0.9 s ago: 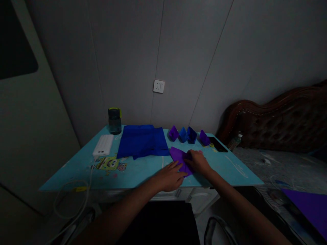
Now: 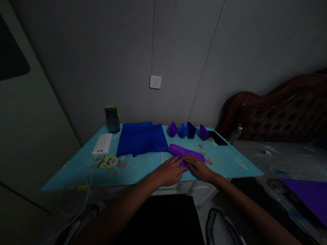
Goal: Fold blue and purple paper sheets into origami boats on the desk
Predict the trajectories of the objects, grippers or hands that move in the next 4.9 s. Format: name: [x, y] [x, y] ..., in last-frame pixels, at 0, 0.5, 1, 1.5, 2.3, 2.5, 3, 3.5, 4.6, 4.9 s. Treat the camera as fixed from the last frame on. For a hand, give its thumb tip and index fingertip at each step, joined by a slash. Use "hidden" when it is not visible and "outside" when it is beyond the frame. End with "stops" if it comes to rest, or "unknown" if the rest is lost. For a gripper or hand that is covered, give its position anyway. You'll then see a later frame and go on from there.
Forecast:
purple folded paper sheet: [184, 154] [186, 158] [190, 152] [179, 162] [179, 161] [179, 160] [179, 156] [179, 156] [182, 149] [180, 146]
left hand: [182, 174]/[187, 169] [182, 164]/[181, 156] [181, 152]/[182, 151] [169, 161]/[173, 159] [173, 172]/[174, 163] [174, 171]/[174, 160] [174, 163]/[172, 162] [168, 156]/[176, 155] [170, 155]/[176, 148] [167, 151]/[174, 145]
right hand: [187, 165]/[180, 158] [193, 170]/[186, 160] [200, 154]/[196, 150] [186, 152]/[183, 149] [191, 173]/[184, 164] [191, 174]/[185, 162] [192, 166]/[186, 163] [187, 157]/[188, 157] [188, 152]/[187, 146] [188, 152]/[190, 143]

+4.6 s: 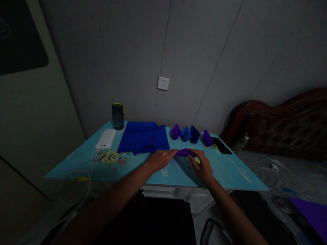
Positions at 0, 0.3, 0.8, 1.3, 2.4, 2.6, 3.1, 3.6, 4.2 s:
purple folded paper sheet: [183, 152] [182, 149] [186, 151] [184, 153] [172, 151] [174, 151] [168, 156] [169, 157] [168, 148]
left hand: [171, 157]/[177, 151] [169, 153]/[177, 148] [174, 158]/[181, 150] [174, 162]/[180, 152] [170, 153]/[172, 153] [170, 150]/[170, 151] [158, 152]/[156, 157] [156, 160]/[153, 163] [151, 154]/[151, 157]
right hand: [190, 157]/[189, 151] [190, 156]/[192, 148] [193, 157]/[196, 154] [188, 156]/[189, 148] [173, 136]/[175, 144] [168, 139]/[169, 143] [164, 153]/[161, 143] [177, 160]/[176, 154] [188, 155]/[189, 154]

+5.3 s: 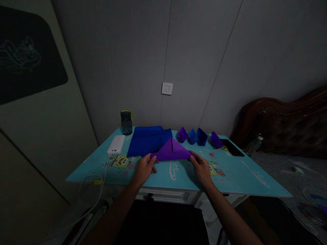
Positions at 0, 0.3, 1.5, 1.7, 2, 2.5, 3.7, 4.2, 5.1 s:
purple folded paper sheet: [172, 151] [171, 152] [166, 135] [166, 135] [166, 136] [166, 135] [168, 134] stops
left hand: [156, 157]/[156, 160] [155, 156]/[154, 160] [151, 137]/[152, 139] [151, 137]/[152, 138] [150, 136]/[152, 136] [151, 138]/[152, 134] [155, 142]/[157, 135] [160, 143]/[162, 137] [164, 142]/[166, 140]
right hand: [191, 157]/[189, 152] [189, 159]/[188, 154] [179, 140]/[179, 137] [179, 140]/[179, 139] [179, 140]/[178, 142] [180, 140]/[181, 139] [182, 141]/[179, 137] [179, 142]/[177, 137] [178, 140]/[176, 136]

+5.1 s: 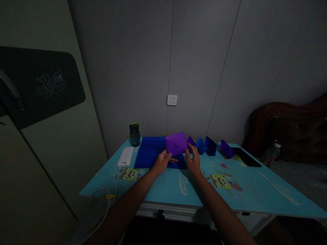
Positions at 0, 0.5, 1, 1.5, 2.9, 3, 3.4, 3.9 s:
purple folded paper sheet: [176, 144] [176, 147] [179, 151] [178, 154] [179, 152] [179, 150] [178, 149] [175, 152]
left hand: [173, 153]/[174, 150] [173, 156]/[176, 157] [171, 156]/[175, 158] [170, 156]/[169, 145] [171, 157]/[173, 160] [174, 158]/[173, 163] [174, 156]/[174, 159] [176, 156]/[174, 165]
right hand: [186, 151]/[184, 147] [185, 151]/[183, 161] [183, 152]/[186, 163] [182, 153]/[183, 162] [182, 155]/[181, 163] [184, 153]/[183, 160] [185, 152]/[182, 158] [183, 154]/[182, 167]

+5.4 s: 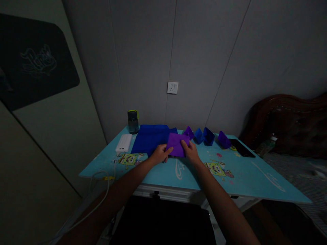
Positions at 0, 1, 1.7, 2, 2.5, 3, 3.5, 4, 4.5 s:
purple folded paper sheet: [177, 145] [175, 145] [176, 147] [176, 149] [176, 150] [174, 151] [172, 148] [170, 145] [169, 143]
left hand: [173, 148]/[172, 153] [170, 142]/[172, 158] [171, 143]/[172, 158] [170, 143]/[172, 153] [172, 145]/[172, 151] [171, 144]/[172, 152] [168, 141]/[171, 147] [165, 139]/[168, 146] [162, 138]/[166, 144]
right hand: [182, 142]/[180, 142] [180, 142]/[182, 134] [179, 145]/[178, 142] [178, 145]/[178, 144] [176, 145]/[178, 144] [174, 148]/[174, 149] [176, 148]/[172, 142] [176, 147]/[176, 141] [177, 145]/[177, 141]

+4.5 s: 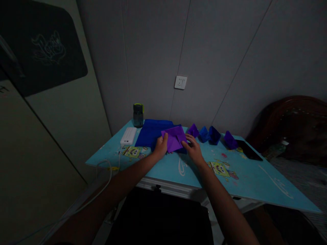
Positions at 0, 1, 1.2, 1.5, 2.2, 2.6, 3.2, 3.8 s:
purple folded paper sheet: [174, 139] [183, 143] [185, 145] [186, 146] [186, 145] [187, 142] [188, 143] [189, 144]
left hand: [167, 133]/[171, 140] [175, 141]/[173, 135] [177, 144]/[176, 139] [178, 145]/[177, 142] [177, 142]/[177, 141] [179, 143]/[178, 141] [179, 144]/[179, 146] [180, 145]/[179, 149]
right hand: [182, 142]/[182, 138] [192, 144]/[188, 141] [194, 149]/[190, 144] [194, 149]/[190, 142] [193, 152]/[190, 153] [201, 144]/[194, 137] [200, 144]/[195, 150] [197, 145]/[194, 147]

